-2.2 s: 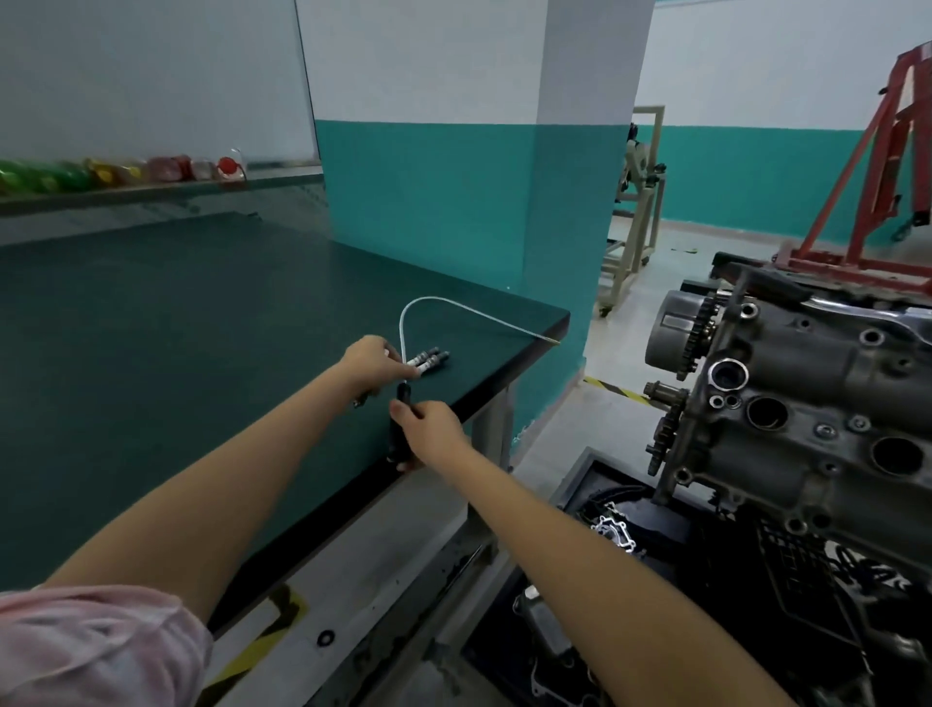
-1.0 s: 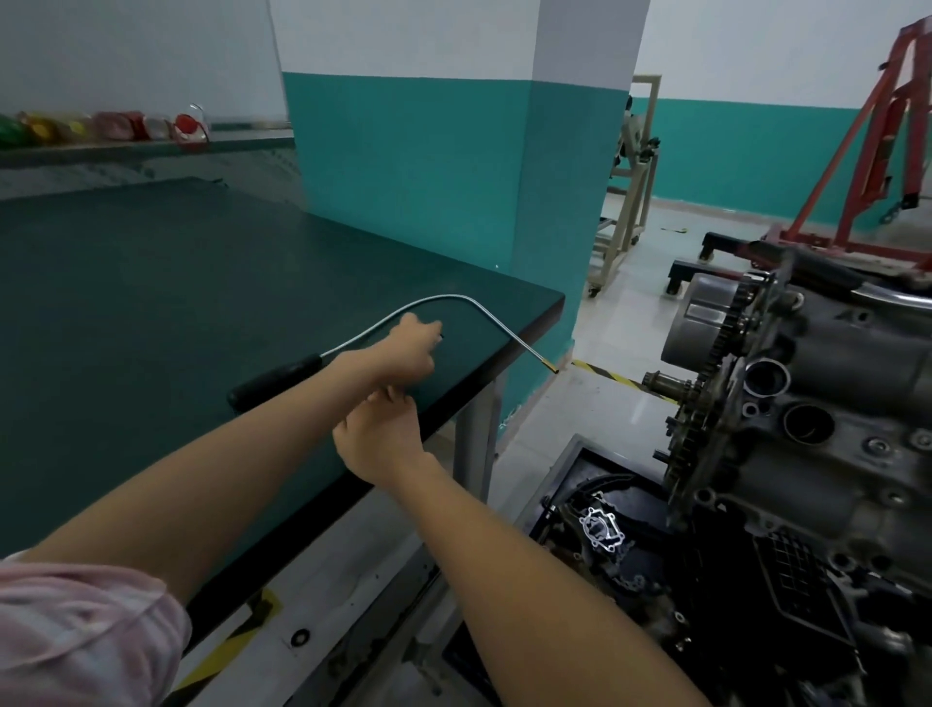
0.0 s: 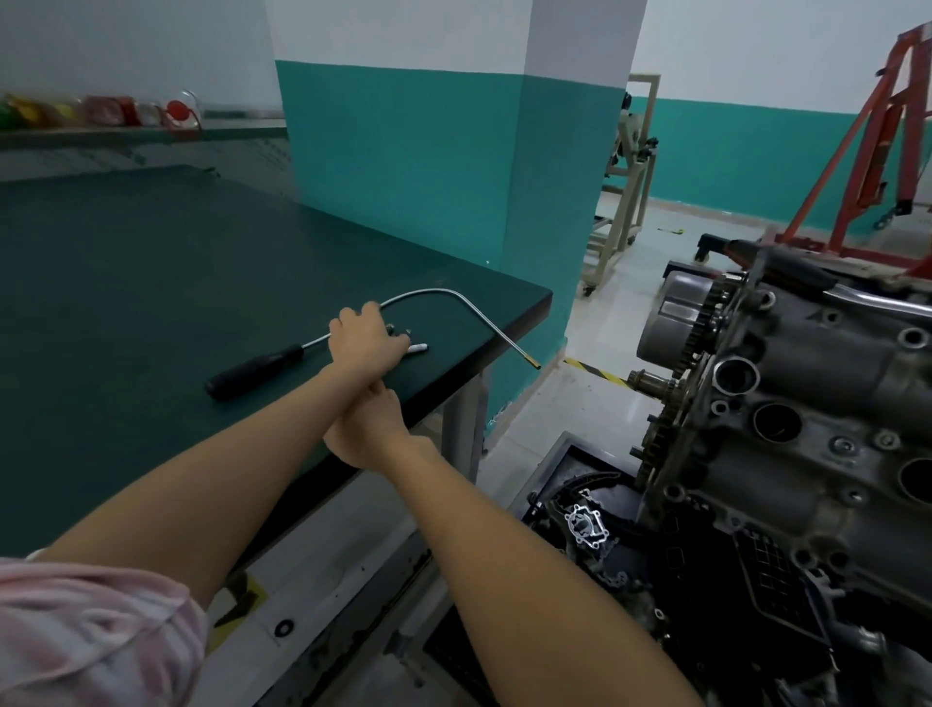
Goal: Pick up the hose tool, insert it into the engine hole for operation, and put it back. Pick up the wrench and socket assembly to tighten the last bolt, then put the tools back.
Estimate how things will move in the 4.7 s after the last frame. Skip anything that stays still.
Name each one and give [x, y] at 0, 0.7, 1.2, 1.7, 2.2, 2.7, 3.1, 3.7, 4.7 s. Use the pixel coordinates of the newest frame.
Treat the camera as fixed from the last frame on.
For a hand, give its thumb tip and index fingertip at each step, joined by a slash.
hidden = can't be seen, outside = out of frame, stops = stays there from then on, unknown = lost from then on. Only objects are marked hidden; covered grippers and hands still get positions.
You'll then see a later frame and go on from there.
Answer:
chrome extension bar with socket: hidden [876, 298] [876, 298] [862, 297] [882, 265] outside outside outside outside
left hand: [411, 333]/[374, 313] [646, 304]/[672, 312] [876, 285]/[887, 257] [845, 290]/[846, 274] [880, 302]/[839, 276] [884, 299]/[817, 298] [914, 277]/[876, 257] outside outside
right hand: [328, 405]/[331, 372] [663, 333]/[632, 329] outside outside outside outside outside outside outside

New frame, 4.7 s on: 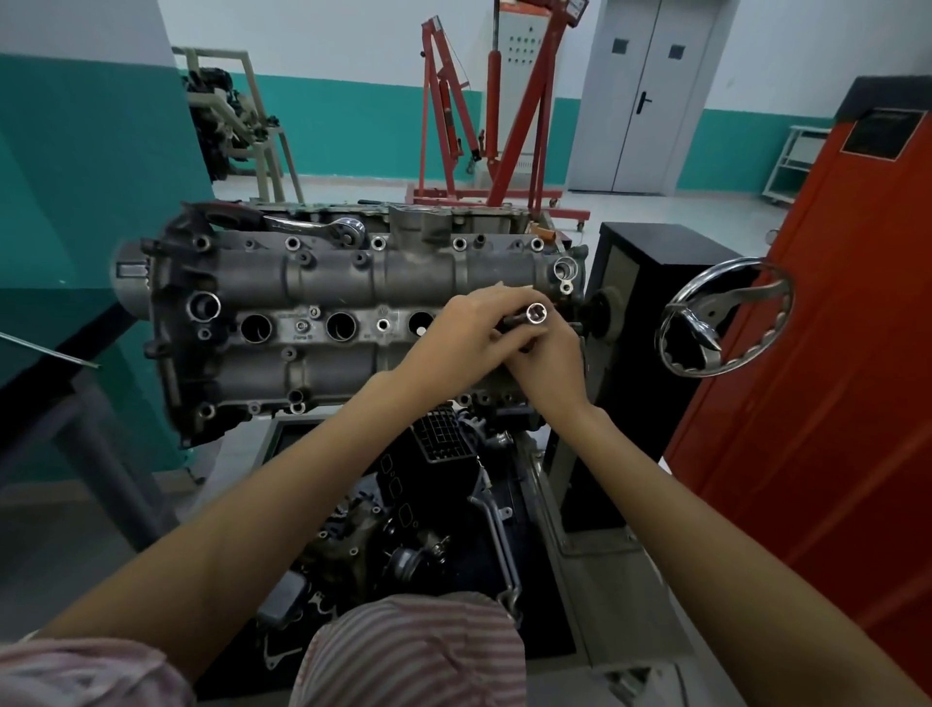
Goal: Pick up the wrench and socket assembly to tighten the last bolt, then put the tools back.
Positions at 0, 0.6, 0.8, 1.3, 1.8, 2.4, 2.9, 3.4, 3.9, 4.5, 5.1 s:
left hand: [540, 322]/[551, 301] [527, 324]/[515, 311] [540, 320]/[504, 307] [528, 311]/[493, 326] [516, 317]/[491, 328] [518, 318]/[488, 334] [517, 321]/[494, 325] [521, 325]/[499, 323] [523, 321]/[495, 326] [519, 320]/[494, 326] [521, 316]/[488, 335]
right hand: [497, 325]/[499, 310] [487, 330]/[505, 324] [500, 323]/[510, 339] [496, 327]/[503, 330] [498, 329]/[514, 326] [497, 330]/[516, 328] [500, 328]/[515, 324] [504, 329]/[514, 328] stops

